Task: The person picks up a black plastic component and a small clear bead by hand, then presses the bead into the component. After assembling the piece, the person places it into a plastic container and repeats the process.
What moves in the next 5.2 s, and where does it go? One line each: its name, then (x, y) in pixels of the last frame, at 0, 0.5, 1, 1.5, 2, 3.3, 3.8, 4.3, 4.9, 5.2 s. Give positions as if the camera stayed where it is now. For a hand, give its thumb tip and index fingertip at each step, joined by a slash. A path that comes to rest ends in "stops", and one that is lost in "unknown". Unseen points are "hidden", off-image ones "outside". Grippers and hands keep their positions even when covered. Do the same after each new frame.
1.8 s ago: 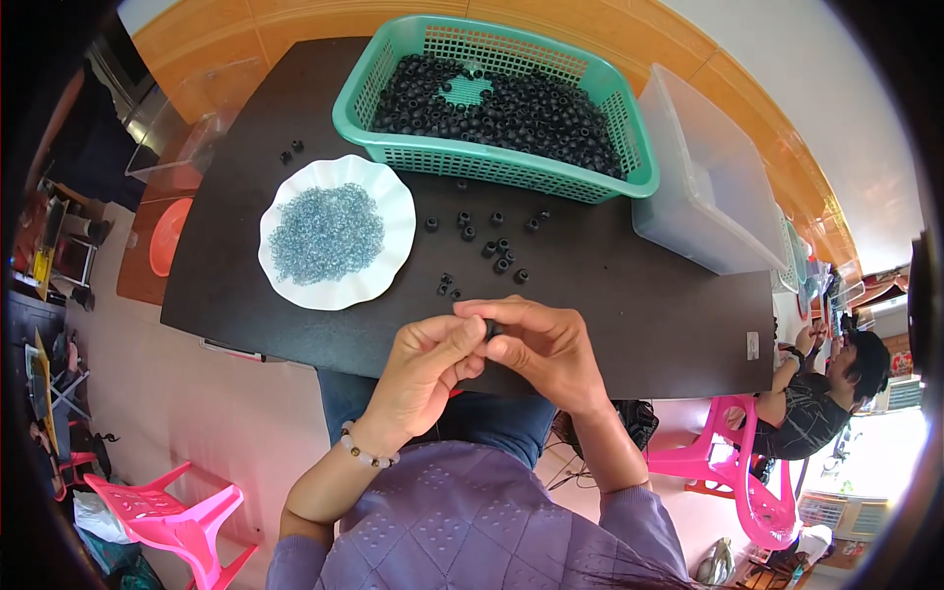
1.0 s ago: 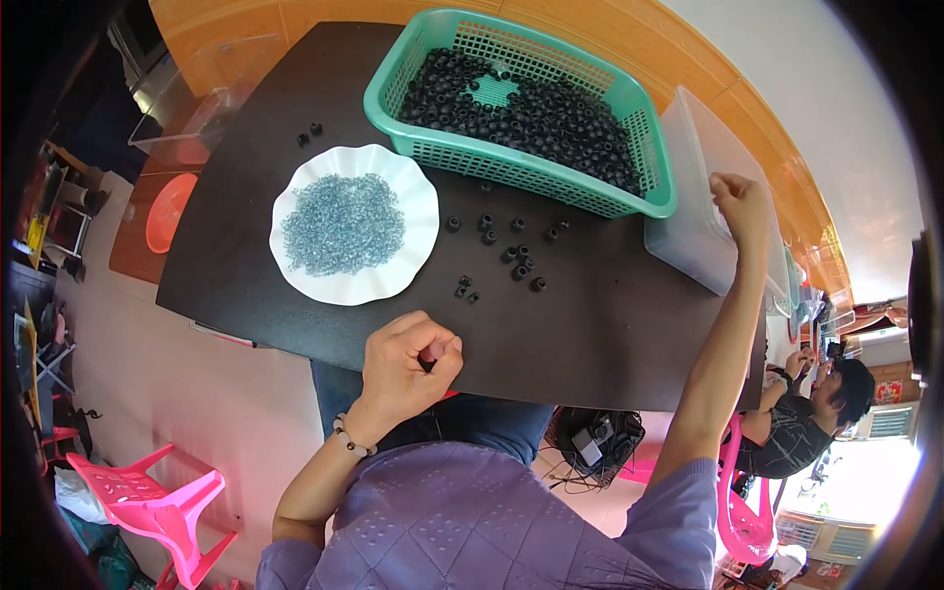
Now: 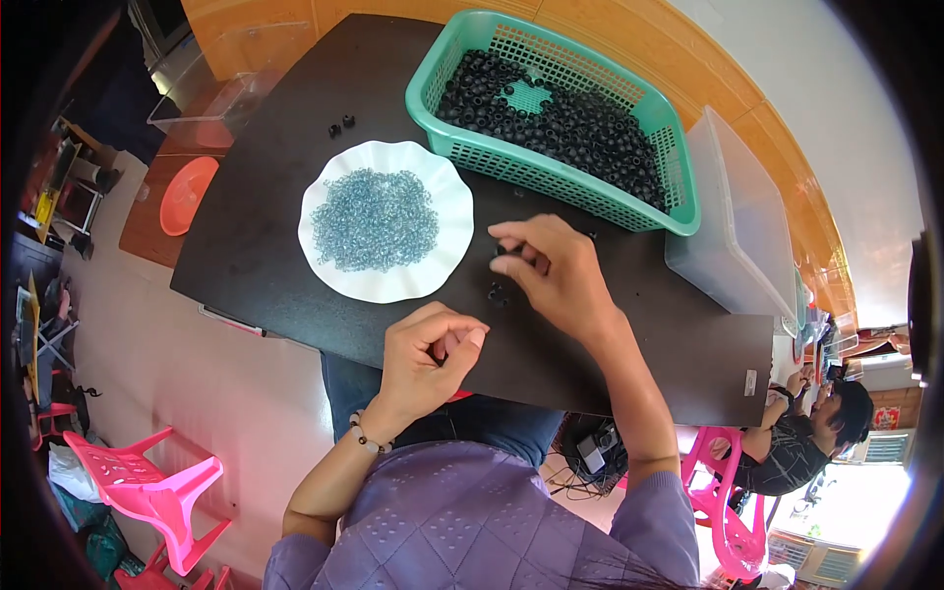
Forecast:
black plastic component: (500, 251) (479, 363) (441, 372) (433, 368) (432, 375) (447, 358) (462, 363) (463, 371) (473, 385) (480, 391)
small clear bead: hidden hidden hidden hidden (431, 202) (460, 356) (472, 360) hidden hidden hidden
left hand: (477, 335)/(479, 335) (473, 371)/(486, 352) (441, 378)/(451, 359) (432, 377)/(435, 357) (429, 385)/(436, 361) (423, 359)/(441, 339) (438, 362)/(455, 346) (446, 365)/(462, 344) (460, 381)/(466, 368) (458, 383)/(472, 371)
right hand: (504, 266)/(498, 237) (495, 365)/(484, 332) (458, 239)/(451, 231) (449, 215)/(442, 207) (444, 201)/(446, 197) (475, 358)/(470, 344) (485, 368)/(485, 355) (485, 375)/(485, 365) (482, 398)/(474, 371) (489, 407)/(482, 377)

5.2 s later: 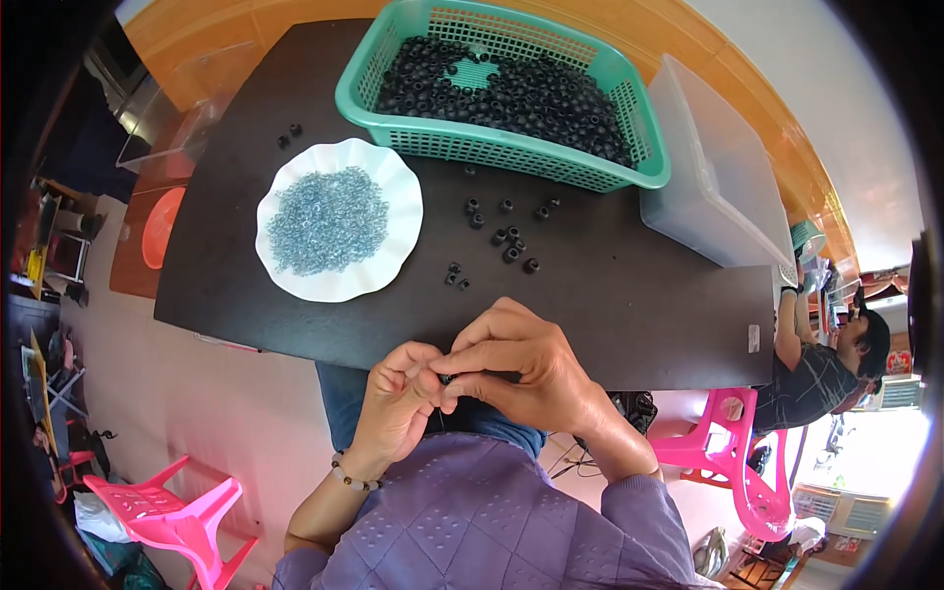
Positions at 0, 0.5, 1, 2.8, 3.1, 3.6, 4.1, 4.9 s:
black plastic component: (445, 379) (468, 388) (444, 379) (457, 370) (454, 372) (467, 394) (472, 402) (477, 426)
small black plastic insert: (463, 283) (463, 283) (463, 283) (469, 365) (464, 370) (478, 395) hidden hidden
left hand: (423, 374)/(439, 359) (452, 385)/(472, 372) (425, 379)/(451, 371) (443, 374)/(453, 369) (438, 375)/(450, 372) (454, 396)/(482, 371) (462, 405)/(467, 405) (473, 435)/(469, 429)
right hand: (456, 395)/(443, 365) (478, 398)/(470, 372) (475, 304)/(488, 286) (476, 370)/(474, 357) (472, 375)/(471, 356) (485, 400)/(444, 372) (486, 409)/(450, 384) (482, 436)/(457, 411)

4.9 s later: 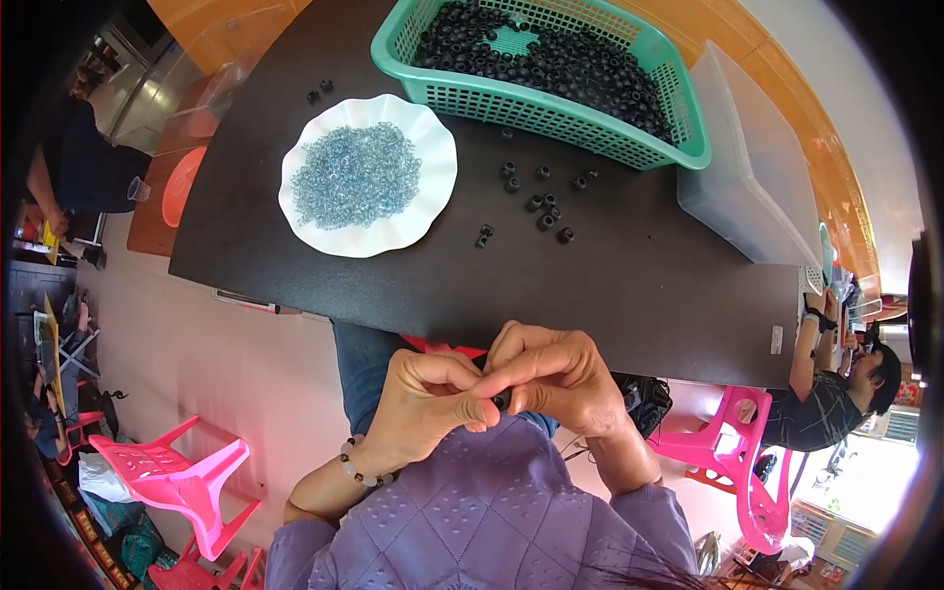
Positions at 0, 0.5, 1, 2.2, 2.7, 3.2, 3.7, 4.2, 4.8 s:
black plastic component: (500, 398) (500, 356) (498, 363) hidden hidden hidden hidden hidden hidden
left hand: (494, 408)/(490, 401) (489, 359)/(496, 364) (489, 367)/(493, 362) (447, 291)/(459, 298) (460, 296)/(464, 305) (460, 295)/(466, 303) (460, 298)/(469, 302) (464, 296)/(468, 299) (462, 291)/(469, 294)
right hand: (505, 408)/(480, 380) (535, 350)/(480, 338) (522, 356)/(477, 348) (742, 163)/(739, 147) (750, 149)/(754, 154) (437, 172)/(434, 165) (517, 197)/(506, 190) (525, 180)/(520, 160) (533, 171)/(523, 150)

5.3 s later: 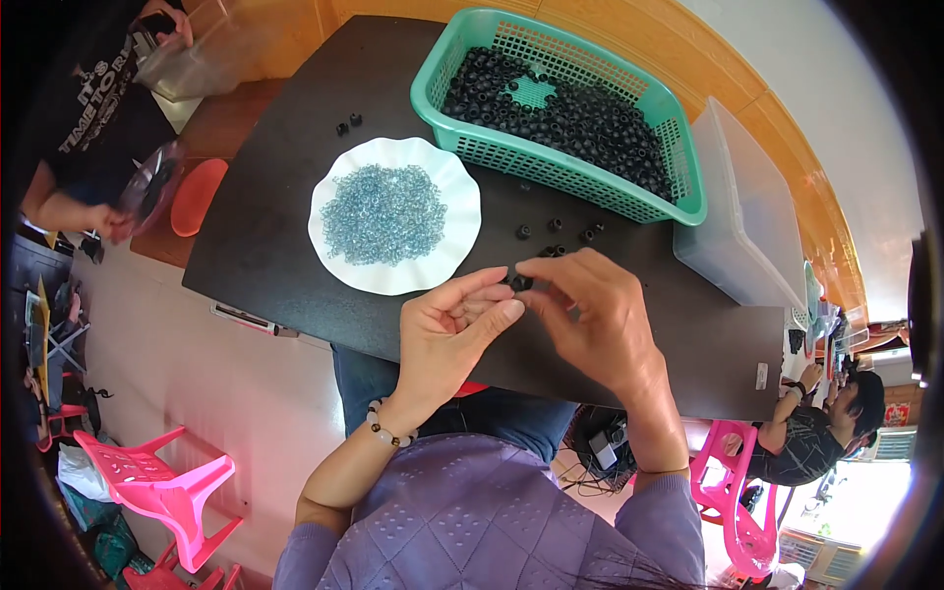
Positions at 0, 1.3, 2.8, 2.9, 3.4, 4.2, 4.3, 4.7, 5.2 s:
black plastic component: (518, 279) (575, 309) (452, 357) (450, 348) (447, 338) (447, 335) (445, 335) (412, 301) (440, 314)
small clear bead: hidden hidden hidden hidden hidden (437, 192) (431, 199) (443, 224) (450, 311)
left hand: (511, 305)/(505, 272) (540, 303)/(533, 290) (440, 353)/(462, 360) (436, 344)/(461, 350) (431, 337)/(459, 340) (430, 332)/(459, 337) (427, 331)/(457, 336) (399, 305)/(425, 299) (430, 319)/(446, 301)
right hand: (539, 294)/(533, 266) (574, 327)/(572, 297) (524, 295)/(520, 280) (513, 250)/(509, 237) (461, 208)/(454, 203) (450, 199)/(452, 195) (439, 199)/(443, 199) (444, 214)/(439, 234) (457, 303)/(464, 311)

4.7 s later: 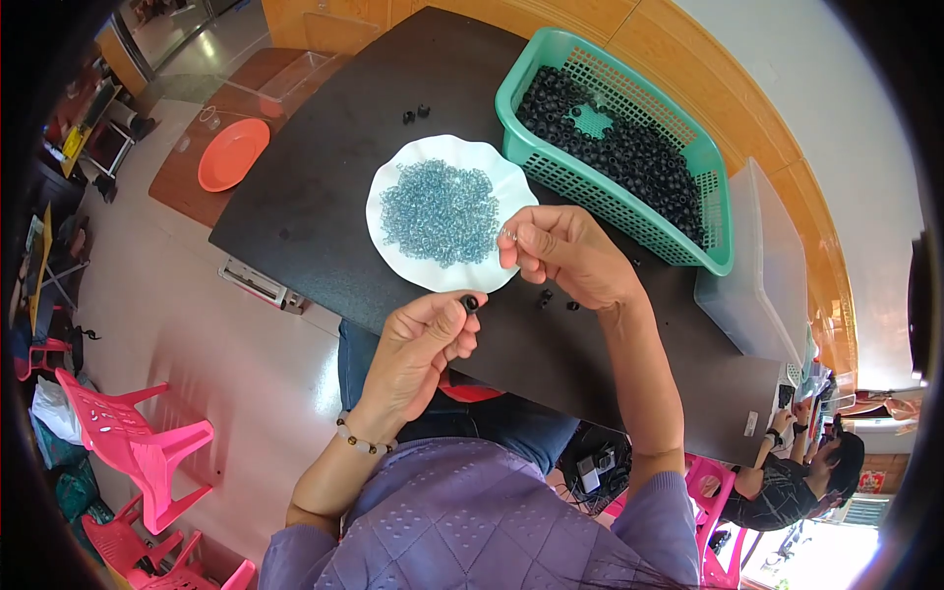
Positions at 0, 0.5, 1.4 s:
black plastic component: (469, 304) (492, 320) (494, 331)
small clear bead: (513, 235) (505, 319) hidden
left hand: (455, 305)/(476, 303) (482, 324)/(496, 308) (485, 329)/(501, 329)
right hand: (519, 226)/(505, 243) (515, 313)/(517, 321) (621, 303)/(619, 292)

